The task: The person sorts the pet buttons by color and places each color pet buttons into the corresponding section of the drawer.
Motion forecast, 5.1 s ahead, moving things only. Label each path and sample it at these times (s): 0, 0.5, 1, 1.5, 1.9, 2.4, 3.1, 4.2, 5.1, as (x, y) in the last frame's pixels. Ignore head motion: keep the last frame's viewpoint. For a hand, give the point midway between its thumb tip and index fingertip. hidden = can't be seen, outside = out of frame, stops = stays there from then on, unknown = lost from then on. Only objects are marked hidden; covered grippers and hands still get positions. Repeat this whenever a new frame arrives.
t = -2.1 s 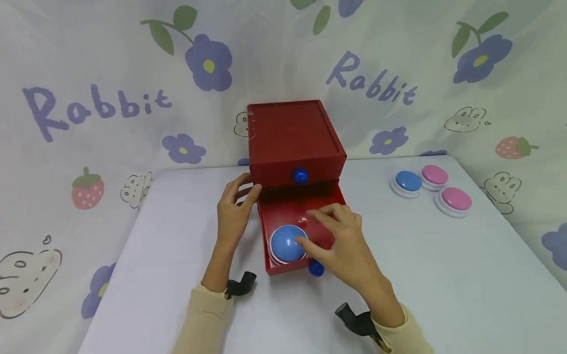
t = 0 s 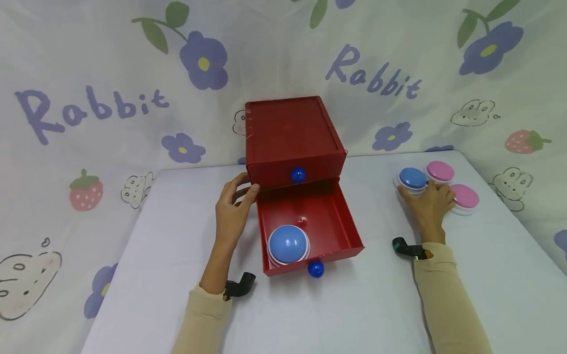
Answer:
blue pet button with white base: (412, 180) (411, 180) (409, 181) (408, 180) (404, 180) (391, 180) (375, 183) (334, 205) (325, 229)
right hand: (409, 184) (409, 182) (408, 183) (407, 183) (402, 183) (387, 184) (374, 189) (331, 213) (316, 280)

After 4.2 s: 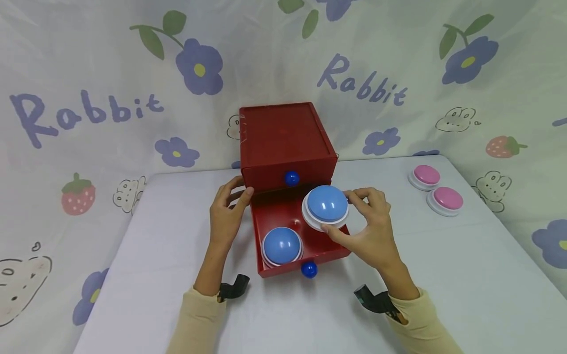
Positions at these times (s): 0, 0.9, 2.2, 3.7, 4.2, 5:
blue pet button with white base: (282, 246) (282, 246) (274, 226) (272, 217) (273, 209) (270, 194)
blue pet button with white base: (326, 206) (318, 230) (312, 212) (309, 206) (308, 199) (305, 188)
red drawer with blue knob: (299, 233) (300, 233) (296, 221) (294, 216) (294, 212) (292, 202)
right hand: (324, 214) (309, 280) (294, 260) (289, 248) (290, 240) (285, 216)

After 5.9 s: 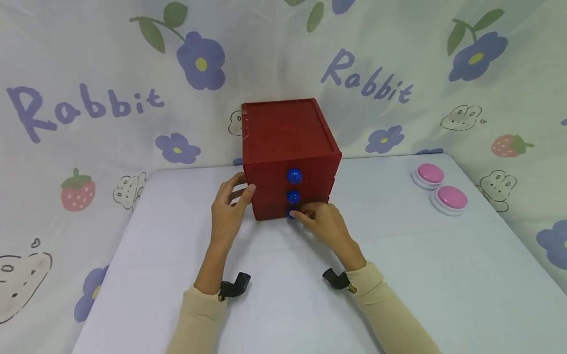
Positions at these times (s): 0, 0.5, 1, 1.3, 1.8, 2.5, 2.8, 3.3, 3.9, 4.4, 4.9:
red drawer with blue knob: (291, 210) (291, 211) (292, 213) (292, 215) (292, 218) (294, 227) (295, 231) (296, 238) (297, 243) stops
right hand: (285, 217) (282, 219) (283, 222) (285, 226) (286, 233) (289, 253) (291, 261) (292, 276) (294, 287) (315, 292) (417, 219)

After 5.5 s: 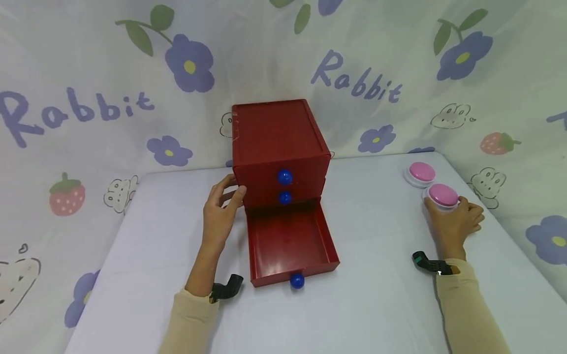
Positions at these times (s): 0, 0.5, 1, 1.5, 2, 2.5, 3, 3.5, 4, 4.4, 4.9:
pink pet button with white base: (442, 197) (442, 197) (426, 200) (397, 211) (363, 225) (340, 234) (312, 240) (297, 242) (286, 243) (280, 244) (276, 254)
right hand: (438, 199) (439, 199) (422, 200) (392, 215) (357, 229) (333, 239) (304, 245) (288, 247) (275, 250) (269, 249) (312, 227)

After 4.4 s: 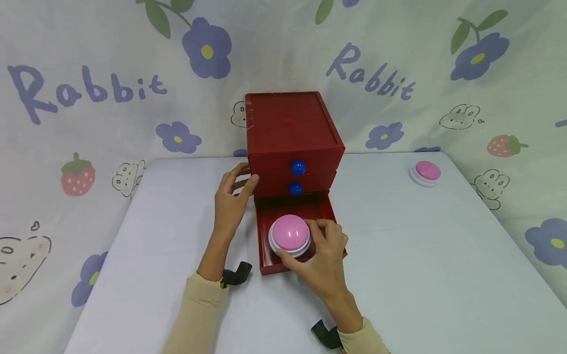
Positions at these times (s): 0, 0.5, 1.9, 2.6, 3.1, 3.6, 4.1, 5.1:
pink pet button with white base: (290, 235) (284, 246) stops
pink pet button with white base: (426, 172) (426, 172) (426, 172) (428, 172) (428, 172) (415, 173) (387, 189) (349, 214)
right hand: (281, 240) (323, 220) (419, 184) (425, 176) (424, 175) (413, 175) (383, 193) (344, 220)

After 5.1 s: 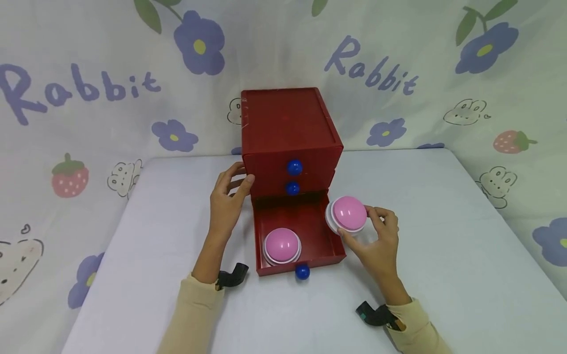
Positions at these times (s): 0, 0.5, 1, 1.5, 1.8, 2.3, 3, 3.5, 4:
pink pet button with white base: (282, 246) (282, 246) (282, 246) (282, 246) (282, 246) (277, 236) (275, 213) (273, 205) (273, 201)
pink pet button with white base: (347, 214) (327, 226) (313, 235) (313, 235) (313, 235) (311, 223) (307, 205) (306, 198) (306, 196)
red drawer with blue knob: (297, 236) (297, 236) (297, 236) (297, 236) (298, 236) (297, 230) (294, 217) (292, 210) (292, 207)
right hand: (343, 220) (322, 232) (318, 232) (304, 269) (297, 282) (293, 266) (288, 240) (286, 227) (285, 220)

